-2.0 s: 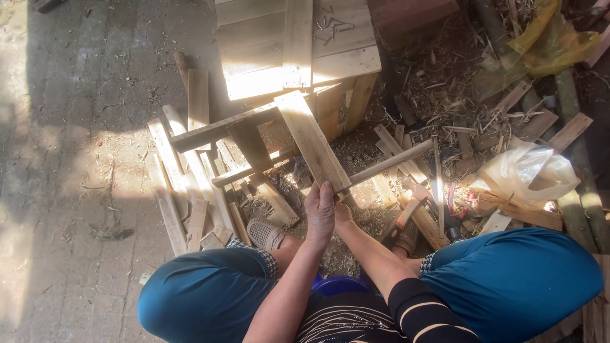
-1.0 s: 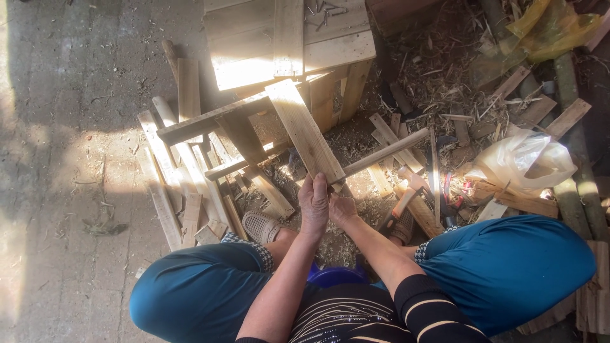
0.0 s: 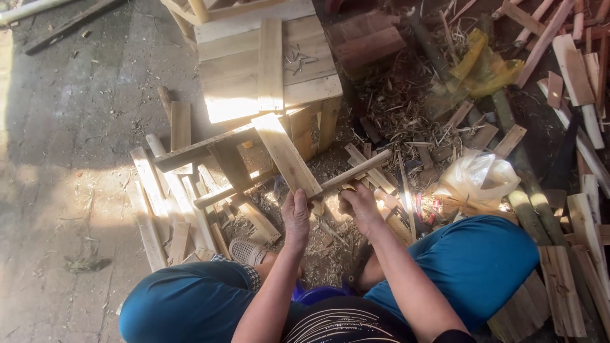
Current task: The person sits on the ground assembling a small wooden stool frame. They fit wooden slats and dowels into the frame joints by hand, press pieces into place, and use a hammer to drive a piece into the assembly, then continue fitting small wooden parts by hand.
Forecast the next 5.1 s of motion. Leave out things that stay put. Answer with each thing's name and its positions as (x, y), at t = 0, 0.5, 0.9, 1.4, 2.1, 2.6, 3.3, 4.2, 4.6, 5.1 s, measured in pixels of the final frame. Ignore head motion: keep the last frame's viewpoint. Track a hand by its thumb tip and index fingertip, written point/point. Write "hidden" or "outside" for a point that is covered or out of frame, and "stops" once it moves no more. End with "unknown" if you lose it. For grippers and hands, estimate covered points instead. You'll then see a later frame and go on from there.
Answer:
claw hammer: (384, 212) (384, 212) (384, 212) (384, 212) (384, 212) (384, 212) (380, 218) (380, 212) (358, 221) (355, 220)
right hand: (343, 195)/(345, 182) (341, 198)/(339, 192) (322, 190)/(316, 188) (314, 184)/(310, 184) (311, 188)/(308, 188) (324, 183)/(317, 177) (368, 224)/(385, 213) (376, 213)/(378, 188) (352, 235)/(355, 205) (352, 231)/(351, 197)

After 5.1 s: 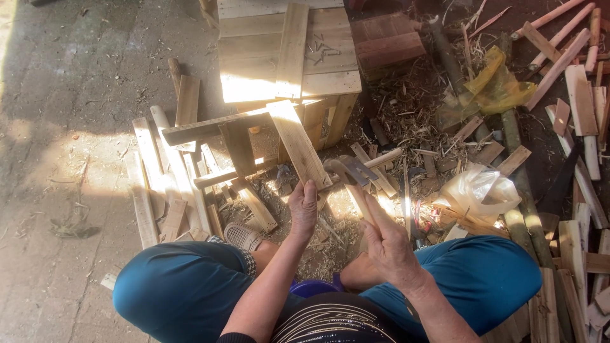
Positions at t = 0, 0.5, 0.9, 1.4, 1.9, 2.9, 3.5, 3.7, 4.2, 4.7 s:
claw hammer: (370, 215) (368, 216) (364, 215) (361, 216) (366, 214) (375, 213) (363, 218) (357, 216) (351, 218) (373, 215)
right hand: (362, 226)/(366, 192) (366, 228)/(370, 193) (360, 223)/(358, 189) (360, 225)/(358, 191) (362, 225)/(360, 194) (366, 228)/(372, 197) (362, 228)/(359, 198) (359, 228)/(354, 197) (353, 229)/(346, 198) (371, 224)/(378, 193)

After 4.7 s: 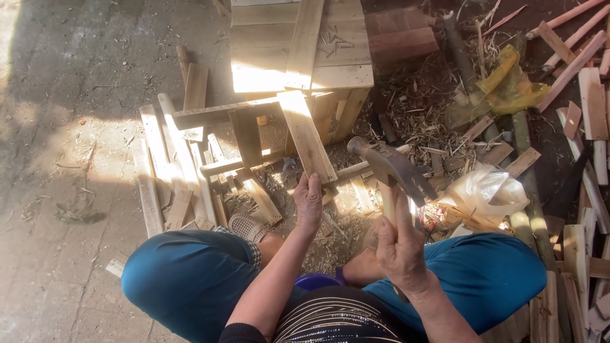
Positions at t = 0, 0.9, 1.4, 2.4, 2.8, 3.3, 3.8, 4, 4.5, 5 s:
claw hammer: (391, 205) (399, 226) (359, 217) (351, 213) stops
wooden stool frame: (287, 139) (287, 139) (292, 138) (293, 139) (295, 139) (294, 137) (294, 135) (293, 133) (296, 130) (300, 134)
left hand: (316, 176)/(324, 176) (315, 172)/(320, 171) (315, 170)/(319, 179) (325, 173)/(326, 177) (326, 171)/(321, 170) (326, 169)/(318, 170) (327, 168)/(320, 169) (327, 169)/(320, 169) (325, 170)/(318, 170) (330, 170)/(322, 171)
right hand: (380, 217)/(389, 186) (397, 210)/(396, 211) (351, 207)/(350, 205) (314, 191)/(313, 190) (311, 193)/(313, 194) (336, 195)/(340, 187) (338, 210)/(336, 210) (344, 207)/(343, 207) (325, 219)/(314, 213) (312, 211)/(310, 208)

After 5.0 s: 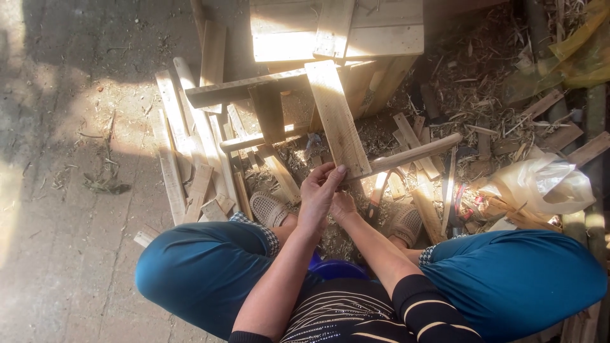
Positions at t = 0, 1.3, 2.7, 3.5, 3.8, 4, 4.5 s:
wooden stool frame: (317, 122) (316, 121) (307, 123) stops
left hand: (349, 166)/(341, 164) (346, 162)/(338, 158) (332, 168)/(341, 158) (335, 169)/(338, 163) (337, 169)/(338, 165) stops
right hand: (329, 196)/(326, 193) (369, 192)/(365, 193) (351, 173)/(344, 171) (347, 172)/(338, 168) stops

